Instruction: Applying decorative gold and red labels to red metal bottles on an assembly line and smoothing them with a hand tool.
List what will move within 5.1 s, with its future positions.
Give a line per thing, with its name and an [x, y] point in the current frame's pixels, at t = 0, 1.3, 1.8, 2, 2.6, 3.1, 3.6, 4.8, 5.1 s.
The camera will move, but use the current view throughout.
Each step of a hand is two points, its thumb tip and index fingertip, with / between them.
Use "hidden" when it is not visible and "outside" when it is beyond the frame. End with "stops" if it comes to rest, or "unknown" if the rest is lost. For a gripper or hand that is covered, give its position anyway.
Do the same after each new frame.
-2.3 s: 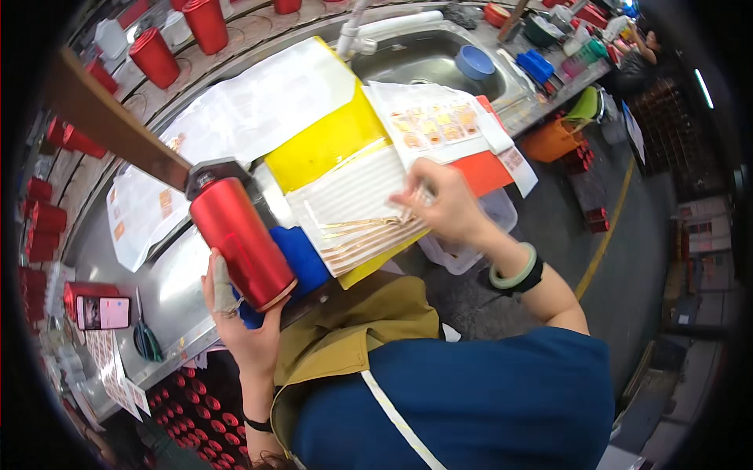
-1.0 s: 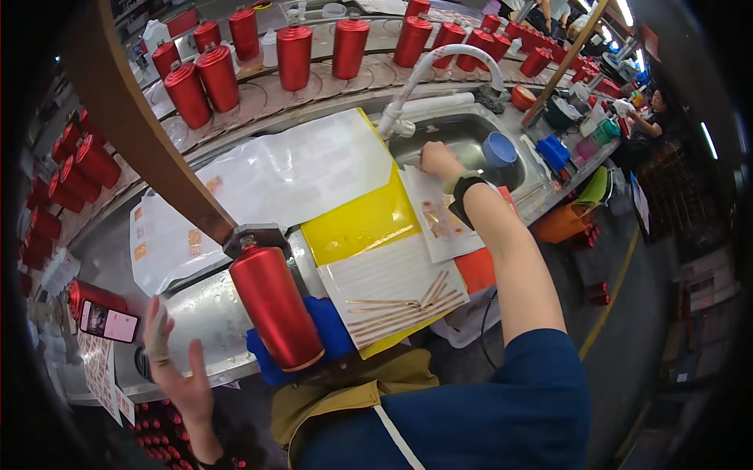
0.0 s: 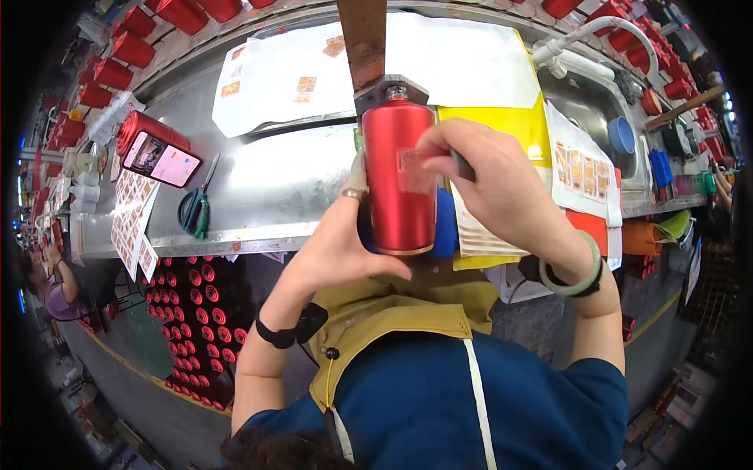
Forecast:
flat black scraper: [464, 166] [455, 137] [456, 137] [455, 138] [461, 166] [429, 229] [429, 229] [483, 160] [475, 182]
gold lettering decal: [415, 172] [402, 158] stops
left hand: [409, 255]/[369, 149] [412, 176]/[376, 131] [403, 174]/[372, 130] [411, 182]/[374, 132] [392, 171]/[368, 131] [391, 173]/[371, 132] [394, 173]/[371, 132] [297, 122]/[303, 108] [338, 149]/[332, 125]
right hand: [451, 169]/[444, 149] [405, 138]/[425, 128] [409, 133]/[424, 128] [406, 137]/[425, 129] [455, 144]/[447, 134] [426, 213]/[423, 192] [423, 214]/[422, 191] [487, 145]/[477, 125] [456, 143]/[449, 136]

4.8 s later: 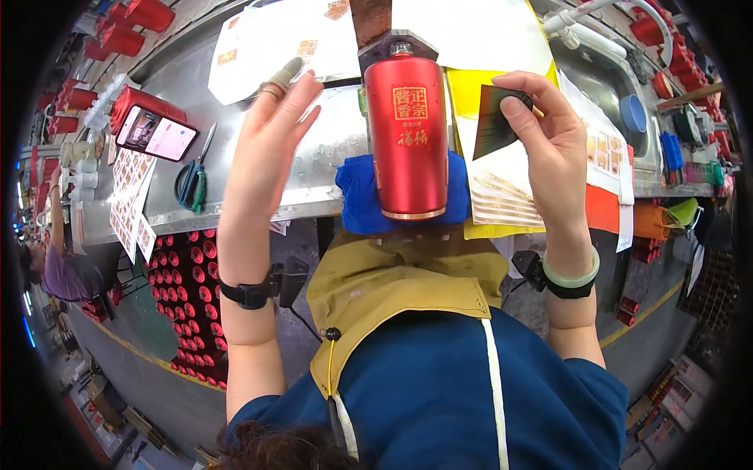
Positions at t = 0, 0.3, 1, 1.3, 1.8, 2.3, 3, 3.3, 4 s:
red metal bottle with gold trim: [407, 136] [407, 136] [408, 137] [408, 136] [409, 137] [408, 134] [413, 129] [386, 122] [406, 133]
flat black scraper: [499, 120] [490, 143] [464, 97] [466, 97] [464, 98] [466, 95] hidden hidden hidden
gold lettering decal: [411, 115] [411, 115] [410, 116] [411, 115] [411, 118] [411, 118] [418, 115] [381, 117] [400, 115]
left hand: [295, 79]/[303, 68] [340, 106]/[334, 85] [418, 137]/[378, 87] [393, 116]/[375, 87] [414, 138]/[375, 86] [417, 136]/[374, 85] [354, 84]/[361, 71] [353, 84]/[359, 70] [365, 82]/[370, 62]
right hand: [503, 104]/[492, 82] [469, 101]/[461, 95] [411, 96]/[434, 98] [416, 92]/[434, 96] [413, 101]/[436, 98] [422, 93]/[438, 88] [444, 201]/[426, 195] [416, 204]/[405, 199] [436, 154]/[426, 148]

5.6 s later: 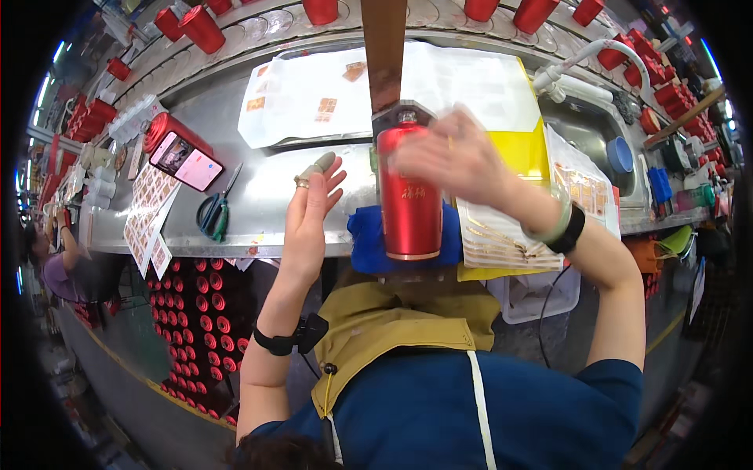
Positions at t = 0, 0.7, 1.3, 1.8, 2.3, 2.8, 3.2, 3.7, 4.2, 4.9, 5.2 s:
red metal bottle with gold trim: [411, 190] [408, 189] [364, 300] [243, 337] [248, 319] [243, 332] hidden hidden hidden hidden hidden
plain red metal bottle: hidden hidden hidden hidden hidden [173, 51] [173, 51] [173, 51] [122, 80] outside [237, 53]
flat black scraper: hidden [448, 243] hidden hidden hidden hidden hidden [561, 207] [596, 193] [578, 194] [492, 188]
left hand: [310, 174]/[331, 157] [396, 166]/[396, 123] [281, 238]/[300, 219] [232, 338]/[231, 336] [255, 330]/[247, 318] [259, 324]/[252, 318] [196, 419]/[195, 344] [236, 66]/[225, 60] [161, 28]/[157, 23] outside unknown
right hand: [415, 176]/[402, 168] [412, 265]/[450, 182] [379, 342]/[381, 231] [314, 236]/[285, 203] [315, 232]/[287, 205] [303, 242]/[282, 214] [308, 286]/[283, 259] [537, 211]/[532, 190] [584, 179]/[585, 169] [561, 182]/[563, 174] [452, 208]/[452, 189]

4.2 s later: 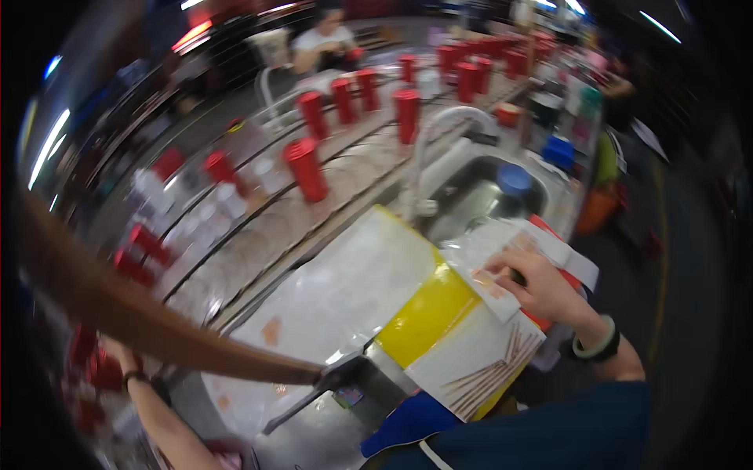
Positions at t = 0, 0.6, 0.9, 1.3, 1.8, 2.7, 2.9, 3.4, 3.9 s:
plain red metal bottle: [106, 368] [143, 295] [185, 351] [288, 434] [290, 434] outside stops
flat black scraper: [516, 277] [500, 302] [407, 404] outside hidden hidden hidden outside outside
left hand: [111, 324]/[106, 320] [172, 146]/[152, 131] unknown
right hand: [498, 279]/[493, 267] [479, 306]/[476, 297] [396, 425]/[387, 412] outside outside outside outside outside outside

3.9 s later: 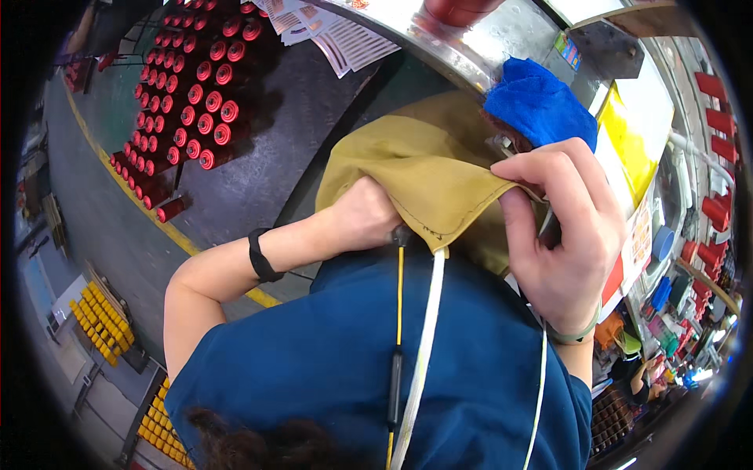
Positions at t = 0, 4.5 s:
flat black scraper: [548, 229] [616, 228]
right hand: [524, 189]/[515, 171] [600, 194]/[606, 173]

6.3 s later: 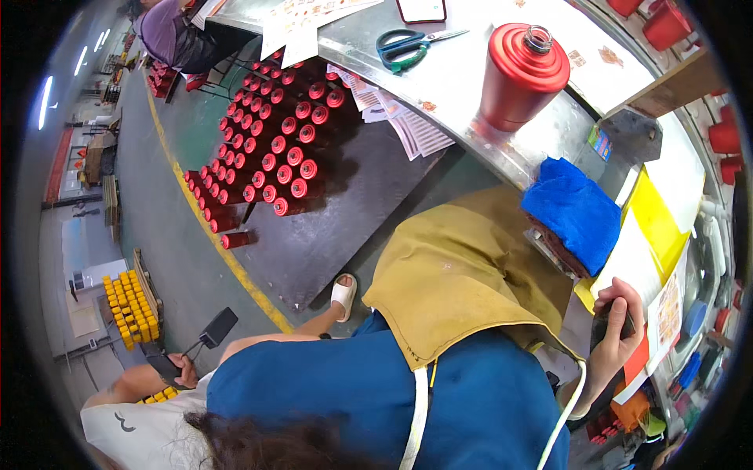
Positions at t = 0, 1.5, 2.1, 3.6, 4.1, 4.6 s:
plain red metal bottle: [521, 78] [521, 78] [521, 78] [616, 186] stops
flat black scraper: [612, 325] [618, 325] [629, 313] [646, 210] [643, 220] [671, 262]
left hand: [337, 358]/[349, 351] outside [506, 2]/outside [649, 163]/[613, 131] [631, 126]/[590, 86] [658, 102]/[630, 67]
right hand: [619, 298]/[612, 283] [623, 294]/[617, 278] [630, 282]/[625, 264] [641, 183]/[652, 167] [642, 192]/[652, 172] [661, 229]/[678, 207]

